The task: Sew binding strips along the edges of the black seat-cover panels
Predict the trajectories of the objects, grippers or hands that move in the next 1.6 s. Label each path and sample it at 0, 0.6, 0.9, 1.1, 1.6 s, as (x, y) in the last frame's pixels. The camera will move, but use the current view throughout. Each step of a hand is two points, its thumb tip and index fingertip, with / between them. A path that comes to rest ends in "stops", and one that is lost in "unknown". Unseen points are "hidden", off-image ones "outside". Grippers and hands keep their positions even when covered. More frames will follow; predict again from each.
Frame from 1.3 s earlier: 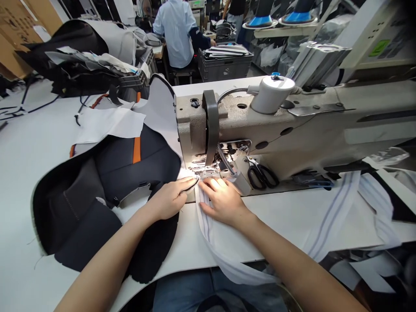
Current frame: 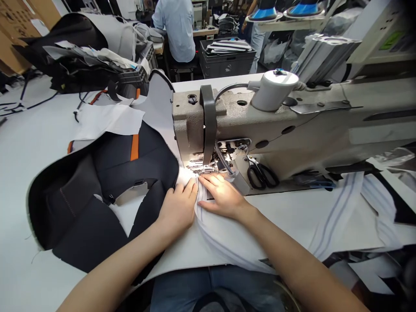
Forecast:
white binding strip with blue lines: (222, 246) (223, 240) (225, 236) (225, 235) (227, 234)
right hand: (201, 200)/(198, 178) (206, 189)/(197, 179) (208, 186)/(196, 179) stops

